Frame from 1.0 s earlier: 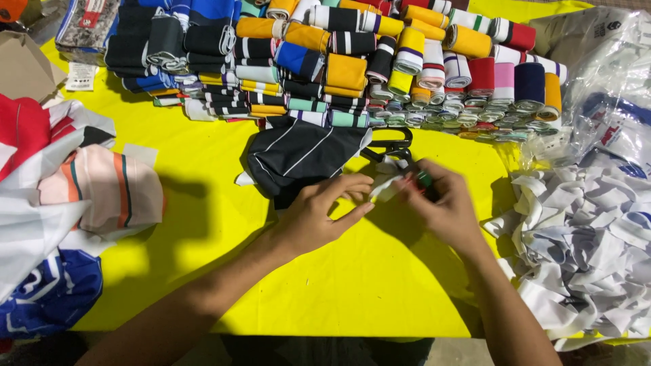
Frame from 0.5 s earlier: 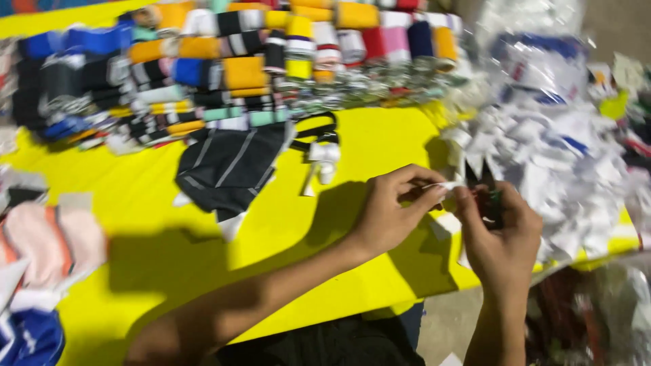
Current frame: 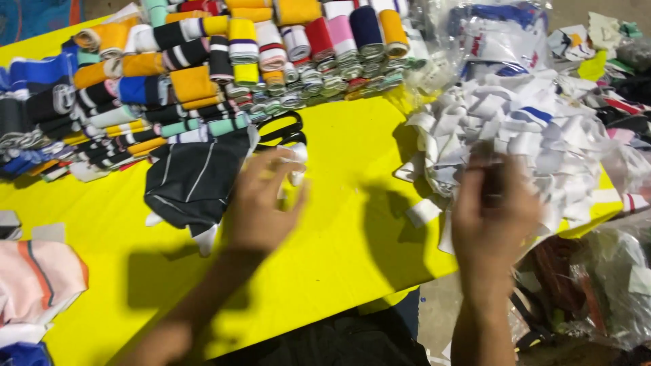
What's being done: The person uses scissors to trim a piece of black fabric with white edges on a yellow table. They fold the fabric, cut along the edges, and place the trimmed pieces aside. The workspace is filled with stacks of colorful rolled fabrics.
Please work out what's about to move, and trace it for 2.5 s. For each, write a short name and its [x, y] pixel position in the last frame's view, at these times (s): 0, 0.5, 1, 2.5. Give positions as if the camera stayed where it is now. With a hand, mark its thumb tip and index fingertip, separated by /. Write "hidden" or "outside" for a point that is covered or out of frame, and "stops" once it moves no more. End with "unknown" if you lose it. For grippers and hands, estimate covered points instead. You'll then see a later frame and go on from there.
black fabric piece with white lines: [195, 181] [218, 164] [224, 172] [212, 199]
small green-handled thread snips: [493, 181] [254, 161] [305, 126] [254, 174]
left hand: [304, 184]/[302, 168] [218, 173]/[218, 166] [217, 196]/[202, 161] [183, 190]/[196, 172]
right hand: [475, 162]/[473, 165] [246, 173]/[250, 166] [279, 126]/[285, 133] [233, 187]/[224, 161]

